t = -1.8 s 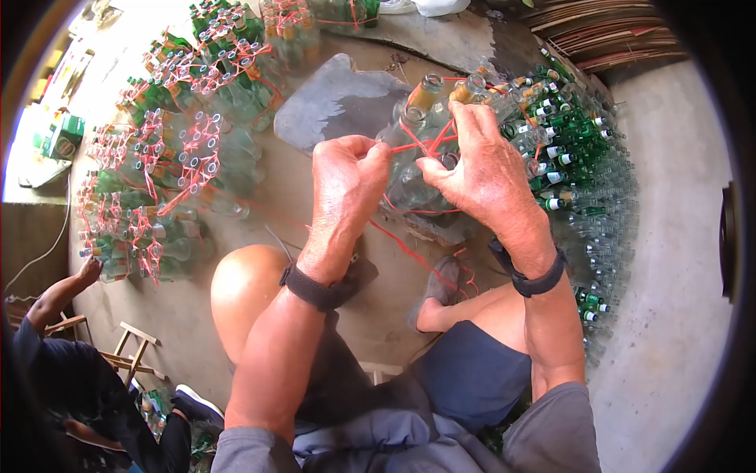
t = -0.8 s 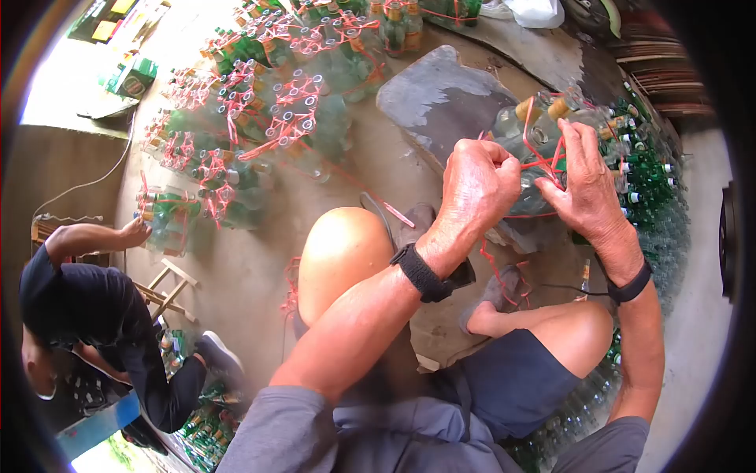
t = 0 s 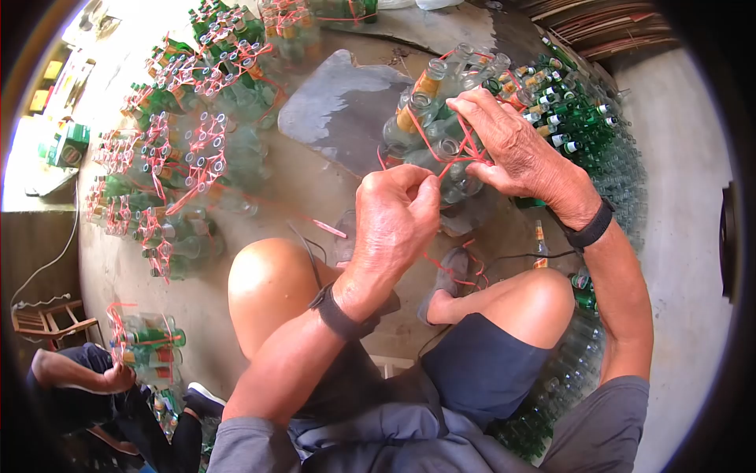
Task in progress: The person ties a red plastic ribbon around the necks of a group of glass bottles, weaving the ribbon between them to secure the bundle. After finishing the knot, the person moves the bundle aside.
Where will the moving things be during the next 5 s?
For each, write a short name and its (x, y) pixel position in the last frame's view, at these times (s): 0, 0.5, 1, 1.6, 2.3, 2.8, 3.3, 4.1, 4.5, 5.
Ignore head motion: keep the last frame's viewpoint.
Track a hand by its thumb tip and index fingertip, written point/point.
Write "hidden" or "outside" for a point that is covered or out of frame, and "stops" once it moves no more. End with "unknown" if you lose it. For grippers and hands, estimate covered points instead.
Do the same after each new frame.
bundle of mostly clear glass bottles: (446, 128) (443, 129) (410, 140) (418, 144) (416, 142) (433, 139) (434, 138) (412, 139) stops
red plastic ribbon: (455, 161) (451, 170) (433, 159) (438, 209) (438, 213) (455, 206) (455, 203) (430, 203) (427, 206) (423, 209)
tied bundle of green and clear bottles: (183, 240) (183, 240) (183, 240) (177, 241) (170, 242) (172, 244) (167, 269) (175, 338) (149, 338) (149, 338)
left hand: (430, 179)/(430, 183) (436, 178)/(435, 186) (442, 187)/(437, 194) (132, 151)/(146, 142) (183, 246)/(163, 234) (184, 245)/(167, 243) (175, 275)/(163, 280) (175, 343)/(167, 351) (190, 264)/(165, 238) (220, 177)/(217, 157)
right hand: (476, 164)/(455, 101) (467, 178)/(467, 145) (461, 177)/(457, 171) (457, 174)/(459, 170) (465, 174)/(469, 172) (491, 170)/(488, 162) (493, 171)/(490, 163) (467, 172)/(468, 172) (463, 174)/(465, 174) (460, 177)/(462, 174)

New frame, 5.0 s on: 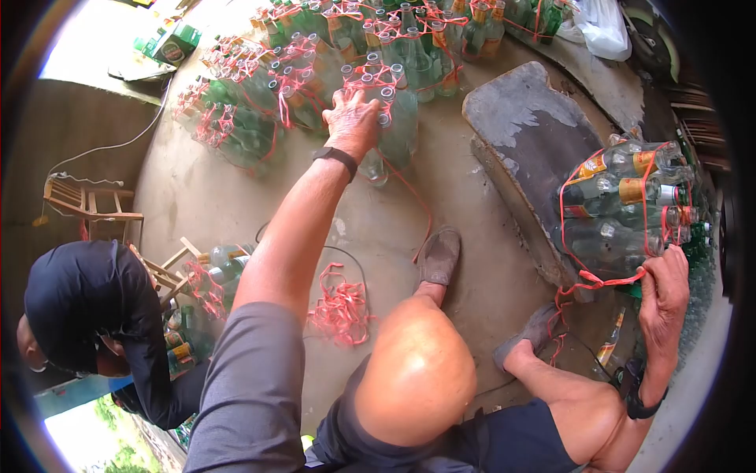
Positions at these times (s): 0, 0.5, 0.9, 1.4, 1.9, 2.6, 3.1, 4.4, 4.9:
red plastic ribbon: (605, 281) (605, 281) (607, 279) (606, 272) (607, 274) (604, 281) (600, 290) (607, 299) (606, 296)
tied bundle of clear bottles: (380, 118) (376, 126) (328, 164) (278, 222) (269, 240) (278, 230) stops
tied bundle of orange-labelled bottles: (307, 83) (307, 83) (307, 83) (307, 83) (307, 83) (307, 83) (318, 84) (313, 109) (297, 137)
left hand: (370, 132)/(374, 108) (348, 147)/(360, 121) (299, 190)/(305, 161) (254, 254)/(253, 231) (239, 264)/(245, 244) (283, 192)/(275, 162) (309, 101)/(308, 69) (297, 128)/(283, 120) (276, 169)/(261, 161)
right hand: (646, 270)/(651, 270) (645, 270)/(651, 270) (647, 270)/(652, 269) (649, 267)/(652, 270) (648, 269)/(652, 269) (649, 275)/(651, 271) (651, 285)/(652, 278) (653, 288)/(653, 281) (647, 283)/(650, 277)

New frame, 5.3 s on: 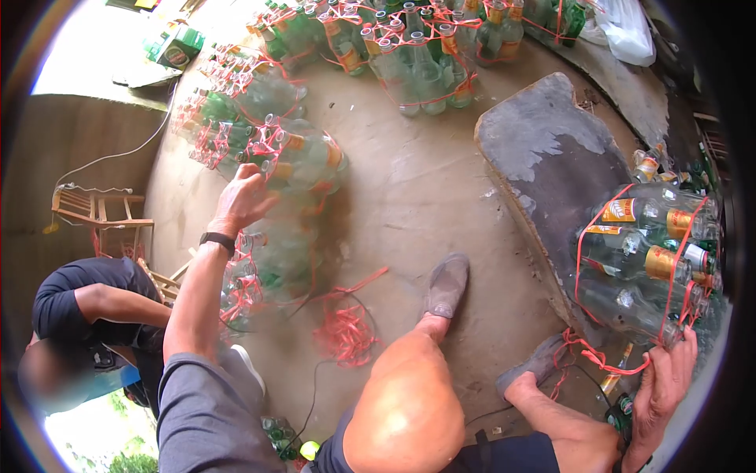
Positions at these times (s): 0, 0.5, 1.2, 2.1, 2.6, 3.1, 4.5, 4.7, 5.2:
bundle of mostly clear glass bottles: (644, 260) (661, 275) (675, 340) (675, 345) (683, 335) (680, 317) (679, 314) (677, 314) (677, 304)
red plastic ribbon: (608, 367) (613, 367) (662, 368) (670, 350) (676, 340) (671, 324) (669, 330) stops
left hand: (272, 200)/(259, 189) (268, 189)/(264, 177) (648, 381)/(636, 365) (656, 358)/(651, 346) (687, 332)/(675, 333) (679, 290)/(666, 283) (656, 316)/(646, 305) (656, 308)/(646, 299) (656, 292)/(643, 290)
right hand: (652, 357)/(659, 354) (652, 361)/(658, 357) (653, 378)/(657, 378) (672, 355)/(679, 354) (671, 338)/(679, 340) (672, 342)/(681, 344) (672, 339)/(680, 342) (673, 342)/(680, 347) (685, 339)/(695, 331)

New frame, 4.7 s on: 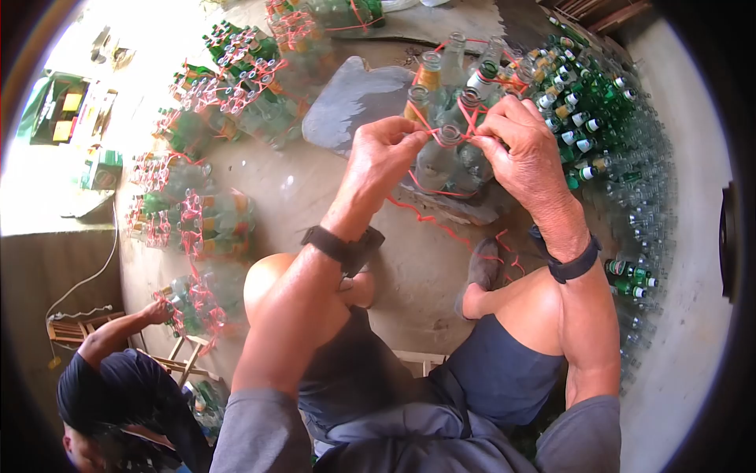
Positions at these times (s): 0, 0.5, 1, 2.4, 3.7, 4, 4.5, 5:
bundle of mostly clear glass bottles: (458, 121) (450, 116) (443, 128) (439, 131) (448, 120) (450, 119) (451, 114) (452, 111)
red plastic ribbon: (465, 135) (459, 139) (447, 128) (441, 121) (452, 113) (455, 112) (456, 107) (463, 106)
left hand: (427, 134)/(426, 137) (434, 127)/(430, 136) (446, 116)/(433, 132) (448, 112)/(436, 143) (435, 123)/(432, 131) (432, 126)/(430, 132) (430, 121)/(432, 127) (440, 114)/(445, 134)
right hand: (480, 140)/(488, 135) (477, 125)/(471, 110) (452, 115)/(438, 114) (452, 113)/(448, 109) (463, 95)/(484, 78) (475, 98)/(491, 87) (472, 90)/(488, 84) (471, 85)/(481, 87)

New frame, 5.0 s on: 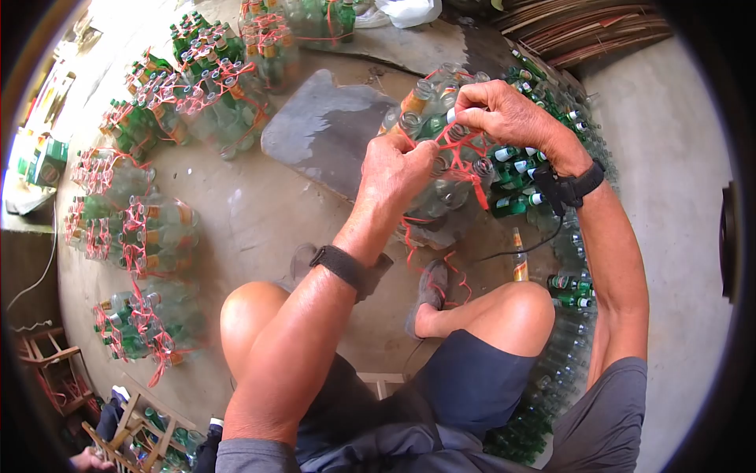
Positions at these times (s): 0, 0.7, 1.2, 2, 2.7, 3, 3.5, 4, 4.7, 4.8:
bundle of mostly clear glass bottles: (437, 142) (440, 147) (434, 149) (439, 146) (446, 144) (448, 146) (448, 148) (446, 141) (460, 148) (459, 147)
red plastic ribbon: (449, 138) (441, 143) (434, 147) (434, 143) (437, 140) (440, 141) (446, 142) (472, 162) stops
left hand: (430, 144)/(427, 163) (422, 147)/(418, 159) (412, 145)/(400, 156) (406, 141)/(396, 139) (411, 132)/(415, 109) (410, 130)/(412, 107) (412, 136)/(410, 111) (452, 182)/(442, 158) (463, 155)/(459, 152) (462, 152)/(459, 148)
right hand: (459, 118)/(466, 121) (453, 117)/(457, 124) (460, 144)/(461, 127) (428, 174)/(460, 140) (432, 177)/(459, 159) (462, 180)/(486, 154) (478, 177)/(486, 154) (502, 149)/(497, 125) (490, 181)/(496, 163) (490, 181)/(496, 163)

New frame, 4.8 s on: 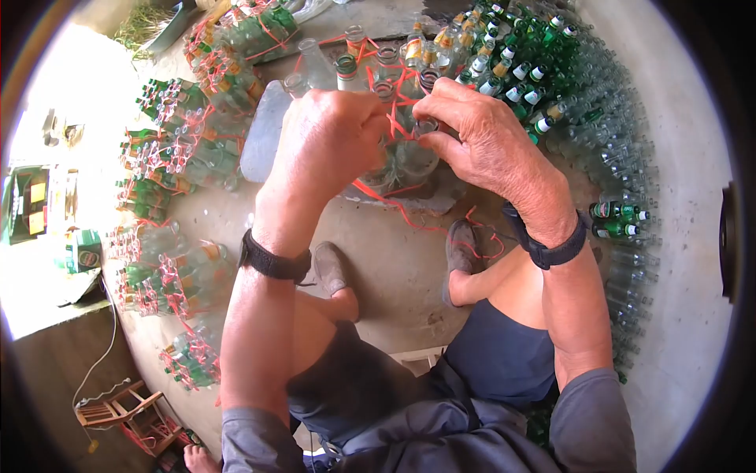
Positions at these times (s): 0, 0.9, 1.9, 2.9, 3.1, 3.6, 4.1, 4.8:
bundle of mostly clear glass bottles: (373, 116) (373, 141) (351, 125) (338, 120) (338, 119) (336, 123) (338, 121) (343, 117)
red plastic ribbon: (397, 121) (394, 124) (387, 132) (351, 135) (355, 133) (359, 123) (368, 127) (379, 112)
left hand: (379, 119)/(376, 115) (350, 126)/(348, 123) (326, 149)/(325, 153) (346, 135)/(343, 155) (349, 136)/(349, 156) (354, 130)/(351, 127) (364, 130)/(364, 152) (357, 139)/(365, 140)
right hand: (430, 136)/(425, 113) (428, 140)/(423, 115) (418, 123)/(412, 99) (366, 130)/(359, 142) (366, 125)/(369, 133) (367, 109)/(368, 97) (379, 101)/(385, 82) (382, 75)/(397, 72)

